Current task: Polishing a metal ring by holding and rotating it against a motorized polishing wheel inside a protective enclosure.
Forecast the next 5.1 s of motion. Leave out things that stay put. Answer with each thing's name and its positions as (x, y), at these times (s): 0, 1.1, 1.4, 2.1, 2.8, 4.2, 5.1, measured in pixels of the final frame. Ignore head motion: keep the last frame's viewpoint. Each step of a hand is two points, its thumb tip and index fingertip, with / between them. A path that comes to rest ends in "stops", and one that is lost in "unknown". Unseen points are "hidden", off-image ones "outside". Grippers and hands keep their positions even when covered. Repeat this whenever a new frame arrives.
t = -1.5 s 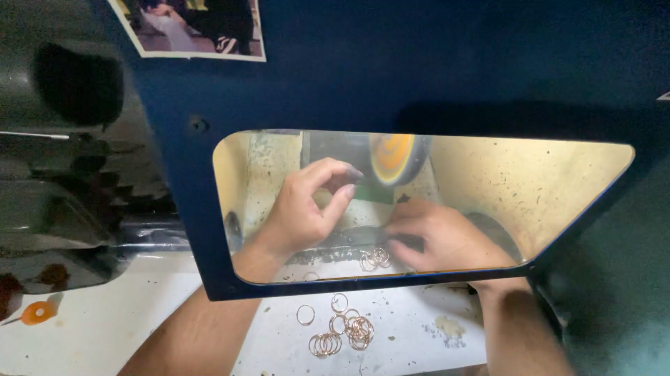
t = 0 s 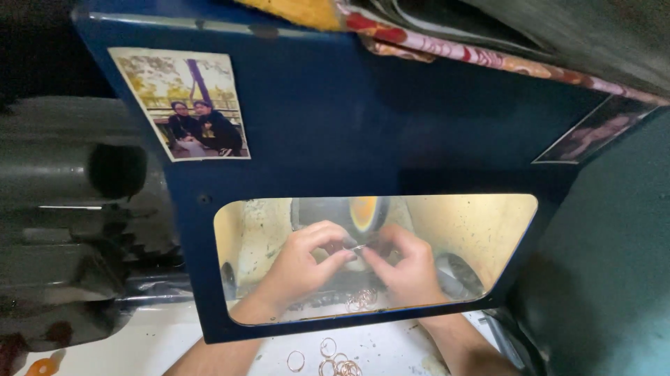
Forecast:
thin metal ring: (357, 249) (356, 235) (356, 235) (362, 242) (359, 236) (331, 238) (336, 236)
green polishing compound bar: hidden hidden hidden hidden hidden (347, 254) (369, 249)
left hand: (353, 252)/(353, 245) (353, 237)/(358, 252) (352, 238)/(358, 251) (356, 242)/(360, 259) (351, 238)/(354, 246) (327, 234)/(327, 243) (329, 234)/(330, 240)
right hand: (359, 251)/(373, 249) (365, 237)/(353, 240) (365, 239)/(355, 238) (367, 247)/(356, 243) (364, 241)/(354, 233) (354, 267)/(349, 241) (359, 259)/(358, 238)

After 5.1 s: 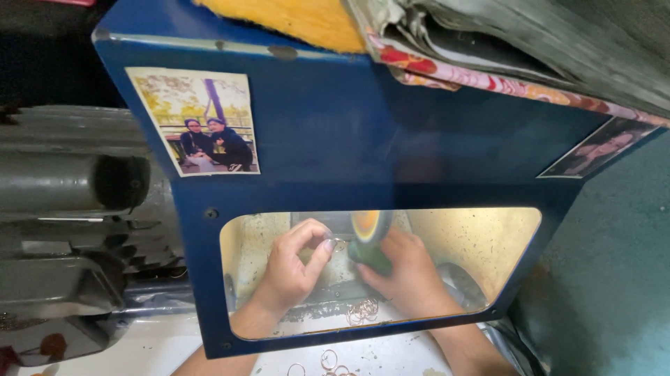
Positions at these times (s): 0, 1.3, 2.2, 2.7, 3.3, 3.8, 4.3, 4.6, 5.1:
thin metal ring: (337, 243) (360, 245) stops
left hand: (330, 242)/(330, 248) (358, 246)/(359, 255) (352, 250)/(350, 254) (358, 249)/(356, 251) (358, 246)/(357, 250) (356, 246)/(358, 252) (354, 243)/(356, 253) (349, 252)/(347, 256) (355, 247)/(356, 252)
right hand: (359, 267)/(358, 245) (365, 246)/(359, 246) (361, 249)/(355, 239) (362, 243)/(356, 233) (363, 243)/(356, 241) (361, 245)/(353, 250) (361, 249)/(354, 249) (363, 254)/(357, 248) (363, 246)/(356, 242)

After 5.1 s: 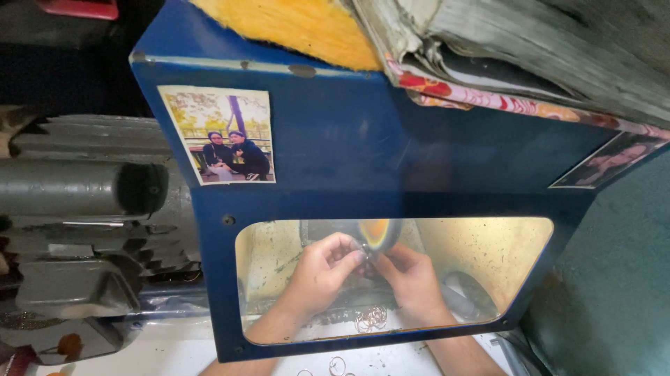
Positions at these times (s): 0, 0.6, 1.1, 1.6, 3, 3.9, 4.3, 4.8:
thin metal ring: (367, 253) (363, 263) (364, 272) (368, 254) (372, 263) (367, 250) (370, 260) (368, 251)
left hand: (363, 254)/(364, 259) (358, 264)/(355, 272) (360, 271)/(353, 267) (365, 258)/(366, 264) (363, 265)/(369, 272) (362, 252)/(366, 257) (362, 260)/(360, 260) (362, 250)/(363, 251)
right hand: (371, 253)/(364, 249) (368, 271)/(364, 263) (371, 270)/(365, 265) (370, 252)/(359, 251) (375, 268)/(368, 261) (373, 255)/(366, 254) (372, 268)/(369, 257) (374, 255)/(368, 244)

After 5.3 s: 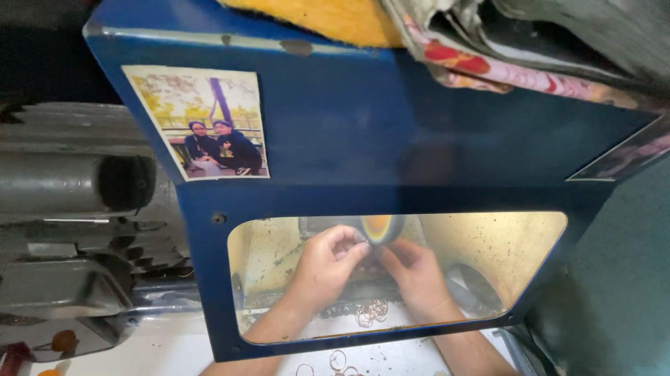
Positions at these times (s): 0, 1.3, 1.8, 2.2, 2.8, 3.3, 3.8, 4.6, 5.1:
thin metal ring: (370, 244) (369, 244) (372, 249) (369, 248) (370, 244) (370, 244) (367, 251) (374, 250) (377, 260)
left hand: (368, 246)/(369, 248) (365, 244)/(367, 244) (370, 253)/(368, 248) (368, 254)/(367, 250) (367, 247)/(365, 245) (367, 243)/(368, 238) (362, 248)/(360, 246) (370, 244)/(376, 250) (368, 262)/(374, 256)
right hand: (375, 247)/(365, 245) (371, 248)/(368, 243) (376, 247)/(373, 241) (373, 247)/(370, 237) (377, 247)/(373, 240) (376, 248)/(372, 241) (371, 263)/(376, 250) (376, 250)/(378, 246) (380, 268)/(378, 262)

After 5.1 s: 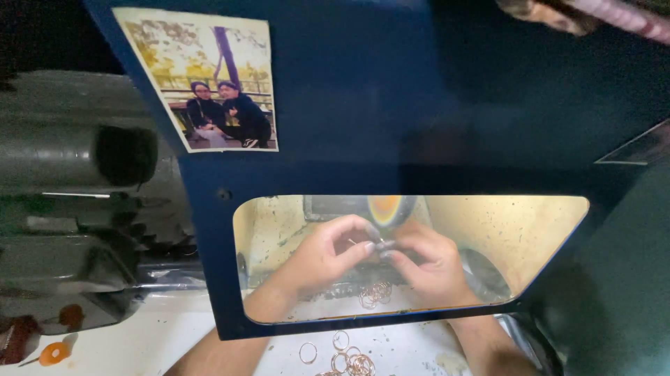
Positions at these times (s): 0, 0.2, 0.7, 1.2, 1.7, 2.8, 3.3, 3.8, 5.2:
thin metal ring: (382, 244) (380, 246) (378, 231) (376, 228) (375, 229) (376, 226) (379, 253) (375, 282) hidden
thin metal ring: (308, 353) (308, 353) (308, 353) (308, 353) (308, 353) (308, 353) (308, 353) (308, 353) (312, 339)
left hand: (373, 245)/(380, 240) (372, 246)/(370, 243) (376, 232)/(378, 234) (371, 229)/(379, 229) (369, 232)/(353, 222) (371, 228)/(352, 229) (363, 240)/(357, 223) (357, 233)/(357, 226) (355, 224)/(355, 222)
right hand: (386, 252)/(383, 246) (384, 245)/(384, 242) (379, 233)/(374, 225) (380, 231)/(375, 226) (379, 236)/(374, 227) (383, 230)/(379, 230) (385, 257)/(380, 249) (381, 274)/(367, 271) (313, 333)/(320, 333)

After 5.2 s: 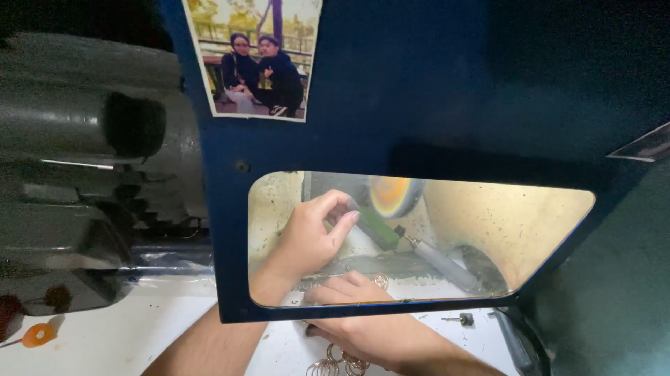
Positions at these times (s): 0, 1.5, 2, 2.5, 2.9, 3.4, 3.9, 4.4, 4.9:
green polishing compound bar: (377, 229) (381, 238) (391, 234) (371, 242) (362, 237) (362, 237) hidden hidden hidden
thin metal ring: (309, 328) (345, 204) (348, 207) (349, 204) (367, 223) (375, 234) (376, 225) (373, 219) (376, 219)
left hand: (356, 215)/(356, 213) (345, 209)/(344, 203) (350, 212)/(348, 205) (346, 210)/(349, 198) (364, 225)/(368, 208) (376, 247)/(375, 227) (371, 233)/(371, 229) (371, 224)/(374, 231) (374, 226)/(373, 229)
right hand: (310, 322)/(317, 322) (372, 248)/(371, 216) (373, 240)/(377, 208) (359, 255)/(359, 228) (375, 236)/(370, 223) (379, 234)/(373, 226) (381, 229)/(375, 220) (378, 223)/(365, 232) (378, 221)/(364, 229)

